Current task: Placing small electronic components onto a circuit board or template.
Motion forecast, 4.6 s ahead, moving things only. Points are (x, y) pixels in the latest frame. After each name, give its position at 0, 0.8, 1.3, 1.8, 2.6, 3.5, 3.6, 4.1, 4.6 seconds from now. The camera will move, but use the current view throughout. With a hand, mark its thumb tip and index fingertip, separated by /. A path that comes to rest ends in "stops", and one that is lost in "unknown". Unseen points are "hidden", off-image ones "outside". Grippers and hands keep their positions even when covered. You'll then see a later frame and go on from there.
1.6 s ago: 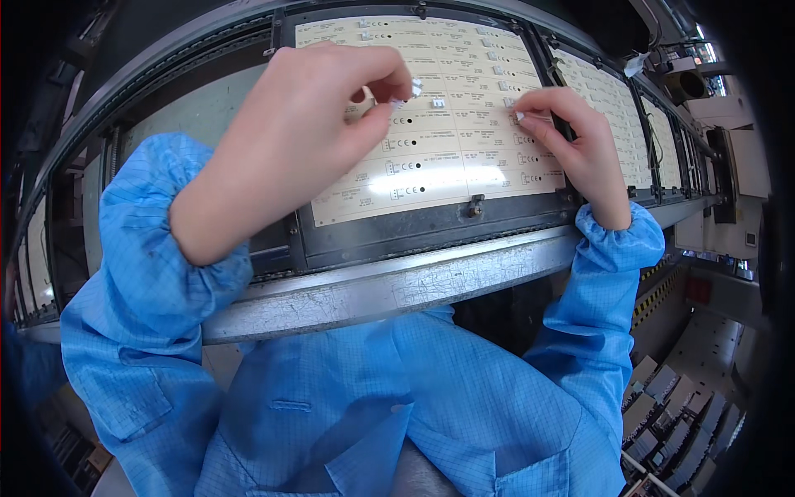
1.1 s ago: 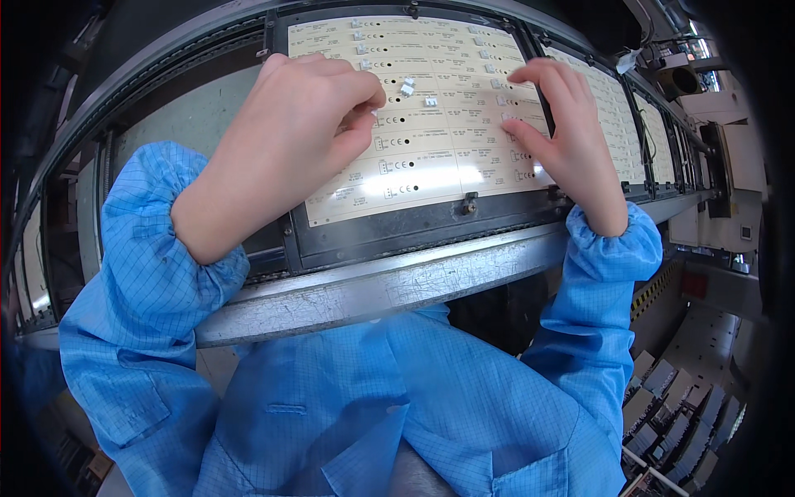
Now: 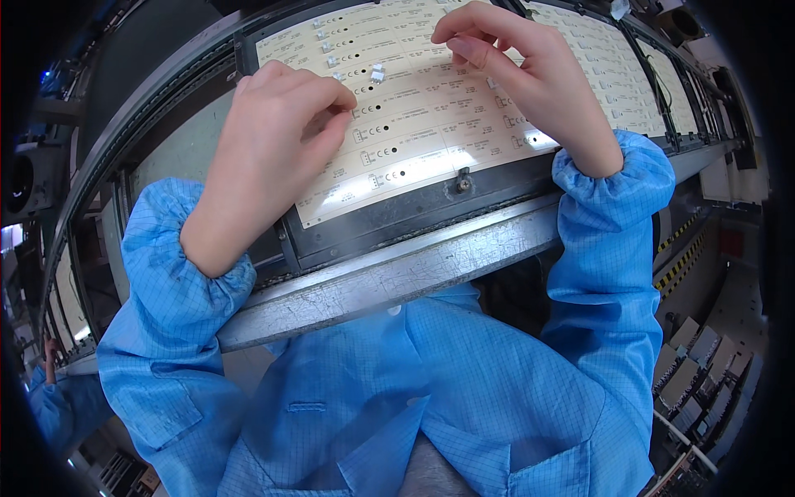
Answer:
small white connector: (456, 39) (503, 100) hidden hidden (494, 97) stops
small white connector: (378, 68) (378, 68) (378, 68) (393, 65) (530, 100) (517, 111) (516, 112) (510, 117) hidden
small white connector: (378, 77) (378, 77) (378, 77) (389, 70) (317, 87) hidden hidden hidden (363, 132)
left hand: (339, 120)/(342, 110) outside outside (375, 77)/(378, 60) (318, 90)/(319, 75) (261, 133)/(266, 125) (279, 134)/(286, 122) (339, 140)/(347, 133) (350, 139)/(355, 133)
right hand: (471, 51)/(453, 35) (517, 103)/(508, 91) (487, 79)/(478, 60) (396, 63)/(383, 51) (538, 108)/(530, 91) (463, 116)/(457, 113) (475, 114)/(470, 110) (518, 119)/(512, 112) (442, 113)/(440, 95)

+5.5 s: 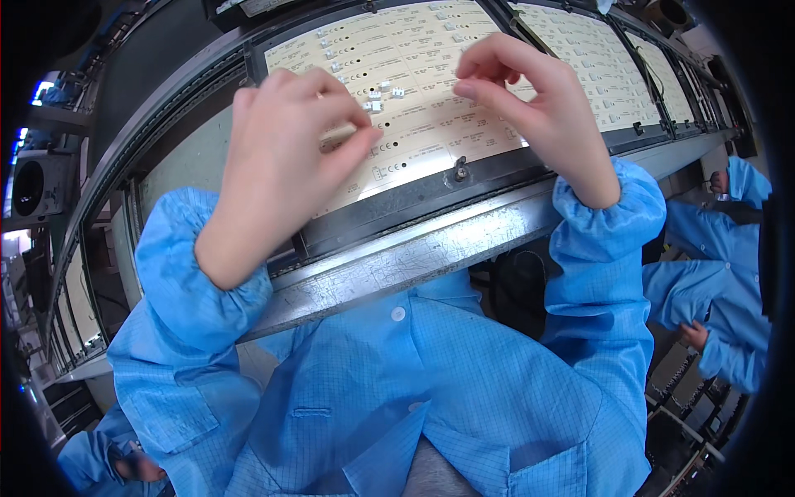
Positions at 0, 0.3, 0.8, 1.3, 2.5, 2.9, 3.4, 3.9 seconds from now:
cream circuit board panel in black carrier: (395, 97) (395, 97) (395, 97) (395, 97) (392, 99) (372, 92) (408, 84) (408, 84)
cream circuit board panel in black carrier: hidden hidden hidden hidden (77, 314) (77, 314) (89, 275) hidden
small white connector: (457, 82) (519, 110) (503, 130) hidden hidden hidden hidden hidden
small white connector: hidden hidden (349, 116) hidden (378, 150) hidden hidden hidden
small white connector: (397, 93) (397, 93) (397, 93) (396, 88) (390, 170) (373, 168) hidden hidden
left hand: (355, 130)/(356, 118) (358, 106)/(354, 94) (338, 111)/(339, 93) (353, 156)/(357, 147) (292, 164)/(295, 154) (286, 178)/(289, 161) (86, 298)/(76, 300) (145, 159)/(141, 149)
right hand: (462, 91)/(462, 78) (527, 118)/(520, 103) (516, 136)/(509, 121) (400, 89)/(404, 74) (406, 171)/(394, 161) (407, 167)/(400, 157) (437, 159)/(437, 156) (477, 188)/(479, 183)

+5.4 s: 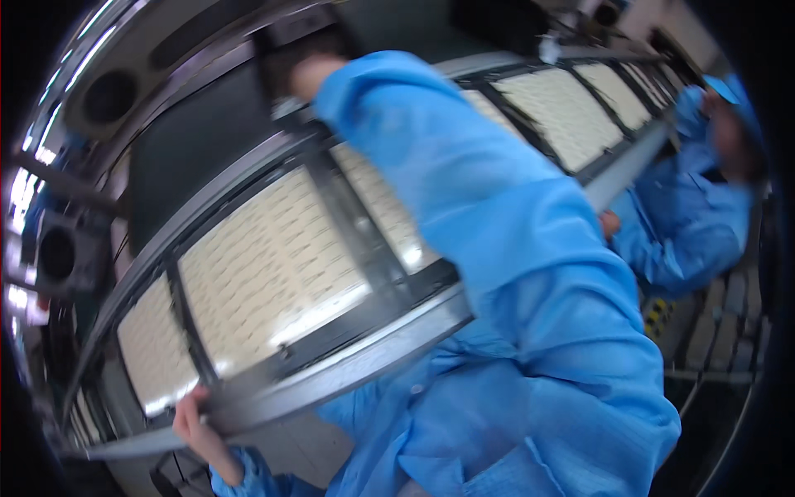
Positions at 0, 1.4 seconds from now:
cream circuit board panel in black carrier: (271, 273) (217, 356)
left hand: (183, 406)/(199, 403) (181, 411)/(192, 419)
right hand: (295, 98)/(295, 97) (308, 72)/(289, 76)

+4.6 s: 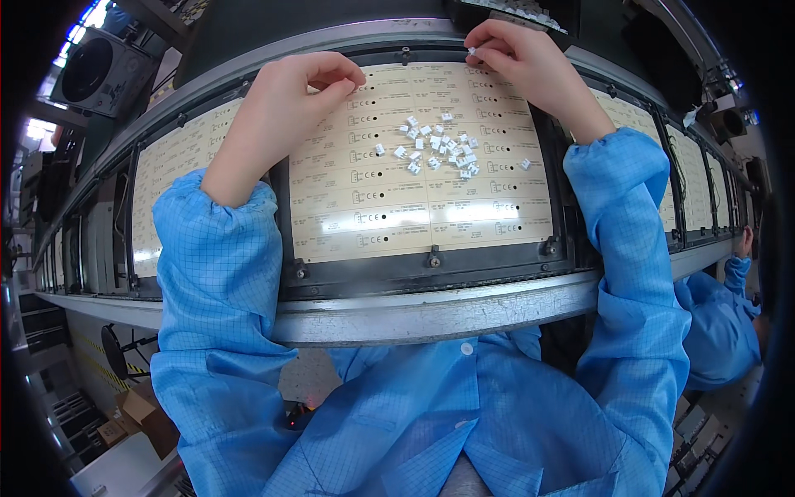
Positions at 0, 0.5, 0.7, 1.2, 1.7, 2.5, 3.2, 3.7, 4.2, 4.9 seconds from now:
small white connector: (360, 87) (350, 81) (348, 79) (343, 73) (350, 75) (351, 75) (352, 74) (352, 74) hidden hidden
small white connector: (472, 51) (472, 70) (468, 70) (470, 62) (473, 53) (478, 65) (475, 68) (474, 67) hidden hidden
small white connector: (379, 149) (379, 149) (379, 149) (379, 149) (379, 149) (379, 149) (380, 123) (373, 115) (366, 108) (346, 88)
small white connector: (446, 117) (446, 117) (446, 117) (446, 117) (446, 117) (446, 117) (446, 117) (446, 117) (444, 118) (481, 70)
left hand: (350, 84)/(356, 81) (345, 79)/(350, 72) (339, 79)/(348, 71) (337, 70)/(342, 63) (335, 73)/(345, 67) (348, 98)/(352, 80) (378, 126)/(380, 118) (380, 131)/(391, 117) (360, 108)/(365, 97) (337, 88)/(343, 78)
right hand: (478, 52)/(468, 47) (476, 64)/(471, 59) (471, 64)/(466, 59) (478, 48)/(481, 45) (480, 55)/(474, 53) (483, 63)/(477, 56) (478, 66)/(473, 60) (474, 66)/(471, 60) (443, 113)/(445, 105) (485, 73)/(483, 64)

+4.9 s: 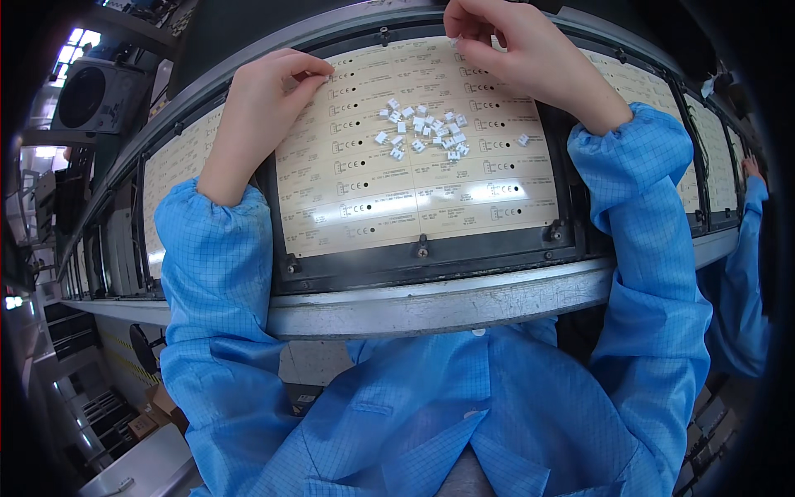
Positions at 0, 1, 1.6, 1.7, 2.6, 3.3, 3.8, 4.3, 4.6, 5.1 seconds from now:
small white connector: (456, 40) (464, 44) (469, 53) (467, 50) hidden hidden hidden hidden hidden hidden
small white connector: hidden (396, 111) (358, 97) hidden hidden (346, 91) hidden hidden hidden hidden
small white connector: hidden hidden hidden hidden hidden (472, 52) (483, 70) (493, 71) stops
left hand: (319, 78)/(325, 67) (376, 110)/(377, 95) (350, 99)/(346, 87) (346, 98)/(343, 84) (347, 98)/(345, 87) (336, 91)/(341, 82) (427, 102)/(431, 84) (447, 103)/(453, 88) (357, 81)/(367, 71) (327, 105)/(341, 94)
right hand: (467, 43)/(464, 33) (471, 42)/(466, 32) (478, 55)/(472, 43) (478, 51)/(471, 40) (424, 84)/(427, 78) (481, 50)/(477, 50) (493, 72)/(484, 63) (500, 69)/(496, 56) (472, 82)/(477, 69) (490, 81)/(490, 82)

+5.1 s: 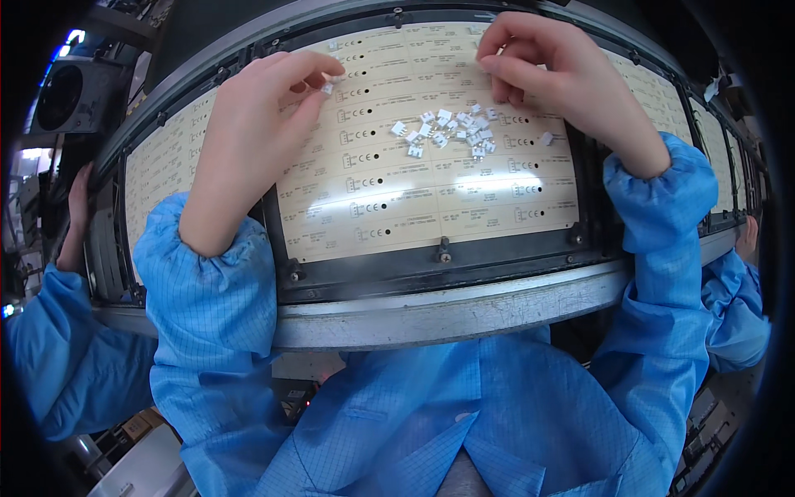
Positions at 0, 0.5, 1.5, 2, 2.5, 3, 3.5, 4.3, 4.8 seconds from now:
small white connector: (328, 87) (331, 102) (371, 122) (370, 115) hidden hidden hidden hidden (329, 101)
small white connector: (482, 63) (507, 59) (516, 65) (513, 87) (515, 90) (517, 94) (517, 94) hidden hidden
small white connector: hidden hidden hidden hidden (505, 132) (530, 83) (506, 84) (496, 101) (488, 101)
small white connector: hidden hidden (432, 163) (432, 163) (432, 163) (432, 163) (406, 142) (379, 140) (361, 138)
left hand: (317, 91)/(330, 80) (321, 99)/(331, 90) (368, 127)/(375, 111) (355, 120)/(370, 105) (339, 125)/(349, 113) (339, 130)/(345, 124) (386, 148)/(395, 134) (371, 152)/(387, 141) (339, 142)/(355, 132)
right hand: (485, 68)/(483, 68) (525, 76)/(519, 68) (524, 74)/(513, 64) (522, 86)/(513, 74) (516, 129)/(515, 111) (533, 96)/(529, 78) (512, 94)/(510, 79) (500, 102)/(497, 89) (492, 100)/(488, 86)

